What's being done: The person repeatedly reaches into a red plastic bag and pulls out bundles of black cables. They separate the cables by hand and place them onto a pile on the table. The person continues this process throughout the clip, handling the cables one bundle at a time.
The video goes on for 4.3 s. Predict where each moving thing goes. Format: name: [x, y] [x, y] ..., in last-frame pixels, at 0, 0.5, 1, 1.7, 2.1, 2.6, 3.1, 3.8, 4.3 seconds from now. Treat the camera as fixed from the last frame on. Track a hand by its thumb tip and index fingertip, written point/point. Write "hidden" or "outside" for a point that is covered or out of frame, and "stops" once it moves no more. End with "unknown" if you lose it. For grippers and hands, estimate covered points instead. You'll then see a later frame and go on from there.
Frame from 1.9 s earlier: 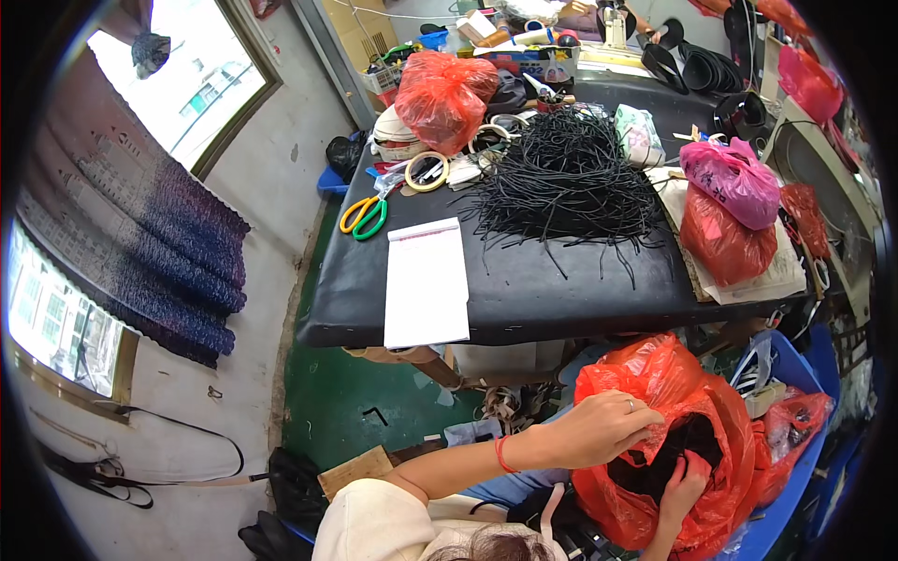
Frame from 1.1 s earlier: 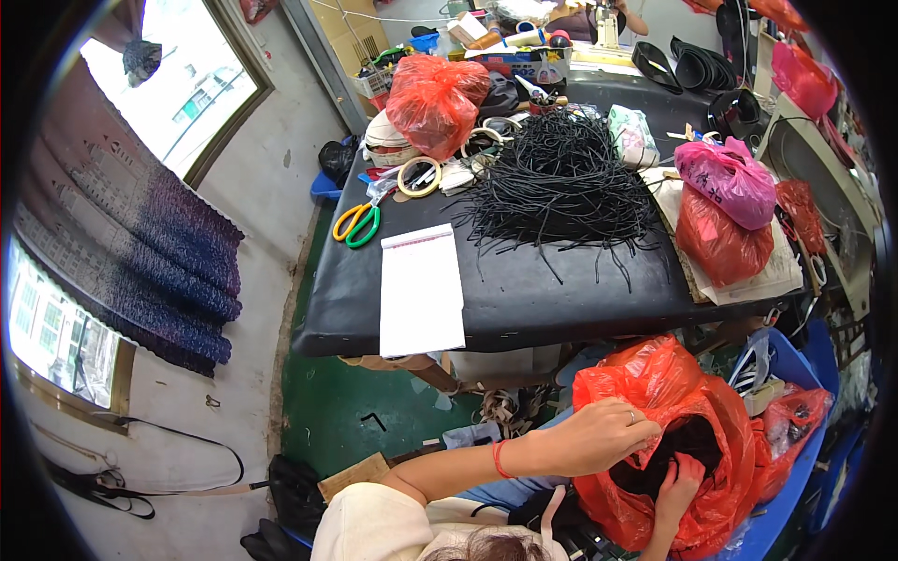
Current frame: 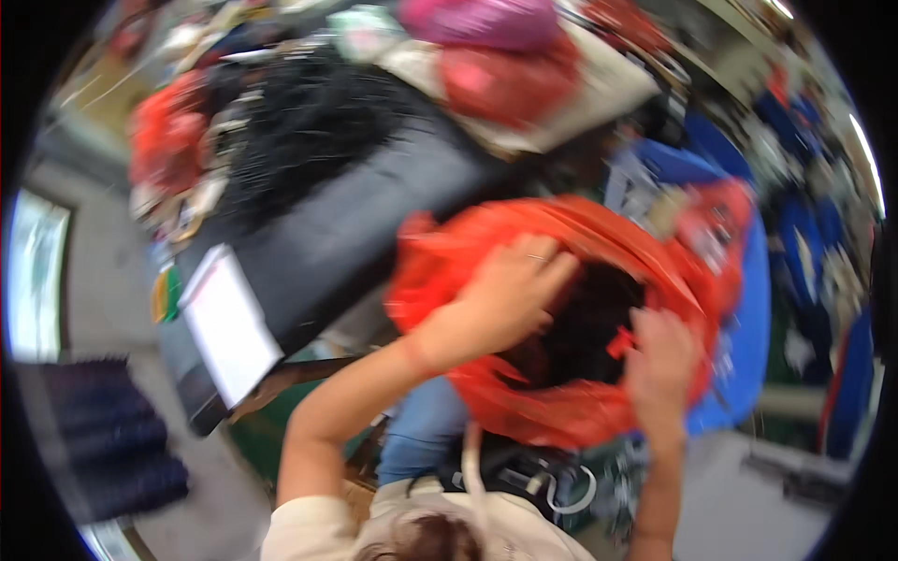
large red plastic bag: [550, 317] [572, 322] stops
bundle of black cables: hidden hidden hidden [591, 372] [345, 284] [552, 335] [572, 357] [468, 328] [571, 369]
left hand: [543, 318]/[569, 259] [567, 341]/[582, 310] [594, 379]/[604, 357] [613, 389]/[619, 348] [357, 274]/[403, 294] [558, 337]/[578, 356] [591, 365]/[597, 348] [468, 300]/[498, 326] [598, 367]/[603, 370]
right hand: [635, 356]/[643, 314] [620, 342]/[616, 326] [649, 333]/[654, 324] [611, 379]/[619, 372] [617, 365]/[615, 354] [638, 333]/[641, 322] [588, 378]/[595, 367] [634, 336]/[635, 324] [584, 397]/[593, 389]

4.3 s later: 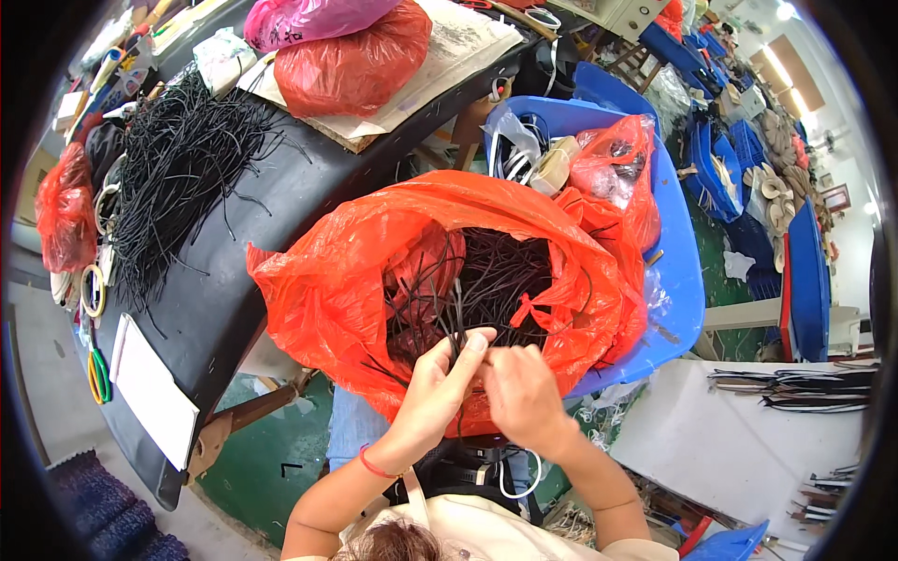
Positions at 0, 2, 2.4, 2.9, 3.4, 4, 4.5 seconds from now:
bundle of black cables: [455, 348] [422, 348] [435, 337] [263, 350] [458, 325] [242, 350] [398, 335]
left hand: [479, 339]/[493, 339] [437, 350]/[465, 356] [453, 334]/[474, 340] [242, 323]/[281, 339] [469, 323]/[484, 311] [207, 305]/[241, 323] [406, 330]/[438, 321]
right hand: [481, 372]/[487, 362] [551, 289]/[548, 269] [468, 367]/[473, 352] [513, 281]/[504, 268] [495, 324]/[492, 313] [514, 300]/[504, 284] [474, 333]/[481, 324]

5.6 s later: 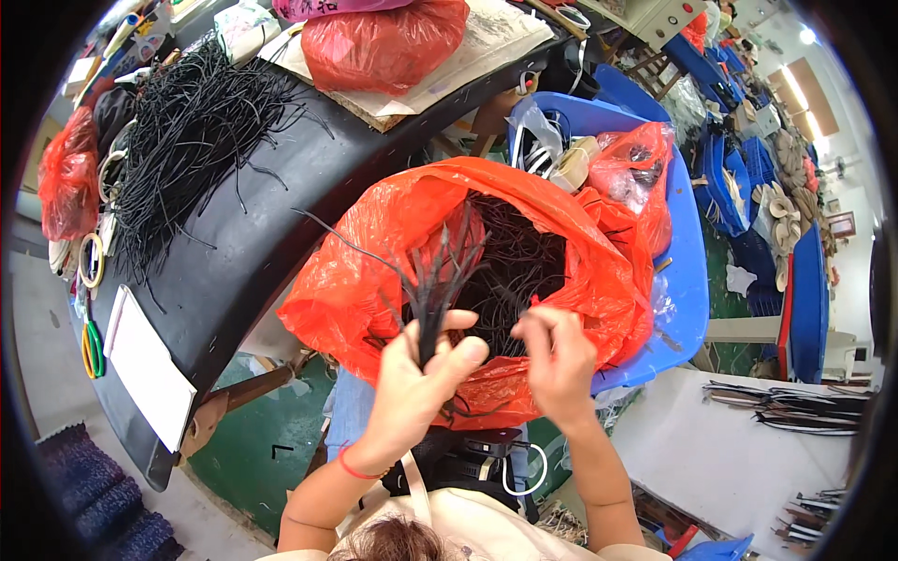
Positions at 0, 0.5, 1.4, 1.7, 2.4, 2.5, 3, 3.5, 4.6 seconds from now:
bundle of black cables: [428, 334] [294, 339] [439, 327] [443, 335] [356, 328] [372, 335] [427, 305] [411, 309] [357, 322]
left hand: [464, 332]/[468, 325] [262, 303]/[305, 339] [461, 314]/[489, 321] [455, 316]/[479, 311] [371, 314]/[410, 330] [385, 320]/[422, 335] [460, 293]/[486, 278] [424, 294]/[447, 308] [364, 282]/[394, 306]
right hand: [522, 325]/[526, 319] [498, 322]/[502, 310] [549, 321]/[548, 306] [479, 397]/[479, 383] [535, 272]/[532, 265] [537, 274]/[533, 266] [594, 285]/[596, 274] [568, 263]/[566, 248] [516, 338]/[512, 325]

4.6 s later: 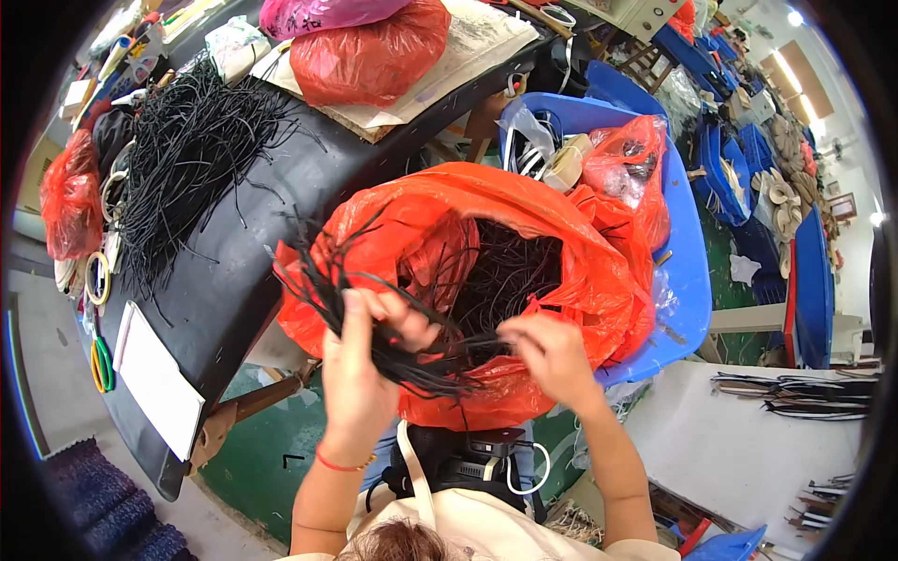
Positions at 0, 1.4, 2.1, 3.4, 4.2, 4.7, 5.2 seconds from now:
bundle of black cables: [354, 330] [427, 326] [336, 312] [432, 338] [368, 321] [340, 312] [370, 317]
left hand: [356, 290]/[386, 312] [442, 319]/[465, 337] [332, 285]/[367, 311] [447, 327]/[470, 342] [392, 299]/[429, 312] [355, 293]/[384, 316] [386, 305]/[419, 319]
right hand: [513, 339]/[508, 325] [478, 367]/[481, 346] [528, 280]/[539, 278] [459, 378]/[465, 375] [545, 293]/[546, 297] [515, 288]/[516, 282] [566, 297]/[568, 288]

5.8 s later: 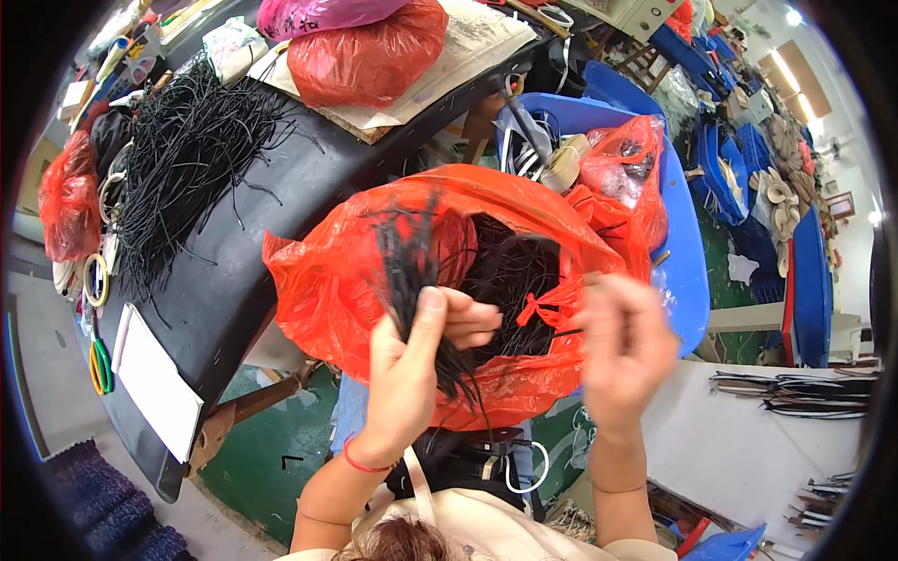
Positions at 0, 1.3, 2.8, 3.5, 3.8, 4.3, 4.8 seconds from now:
bundle of black cables: hidden hidden [373, 323] [496, 349] [378, 336] [431, 346] [460, 345]
left hand: [431, 289]/[471, 300] [82, 114]/[103, 116] [374, 314]/[419, 335] [493, 332]/[526, 337] [356, 331]/[392, 361] [458, 348]/[475, 363] [476, 344]/[502, 359]
right hand: [576, 301]/[582, 288] [496, 338]/[497, 334] [520, 272]/[519, 263] [522, 411]/[530, 408] [535, 296]/[538, 284] [564, 314]/[567, 309] [492, 447]/[504, 444]

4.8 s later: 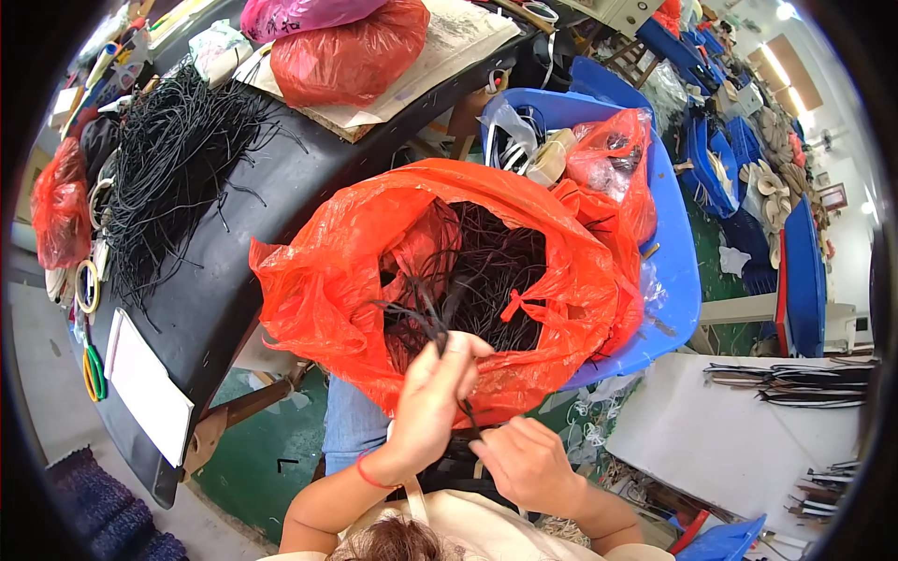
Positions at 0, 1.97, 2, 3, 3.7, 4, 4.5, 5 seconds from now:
bundle of black cables: [442, 344] [526, 290] [519, 295] [356, 326] [398, 307] [426, 298] [467, 281] [309, 319]
left hand: [457, 342]/[485, 357] [524, 309]/[533, 299] [512, 313]/[518, 307] [377, 333]/[394, 337] [417, 316]/[435, 319] [437, 304]/[455, 312] [475, 290]/[487, 288] [303, 297]/[338, 314]
right hand: [479, 445]/[491, 442] [560, 279]/[557, 269] [553, 277]/[548, 267] [529, 271]/[531, 269] [545, 288]/[546, 276] [534, 277]/[534, 259] [532, 299]/[526, 276] [496, 337]/[489, 324]

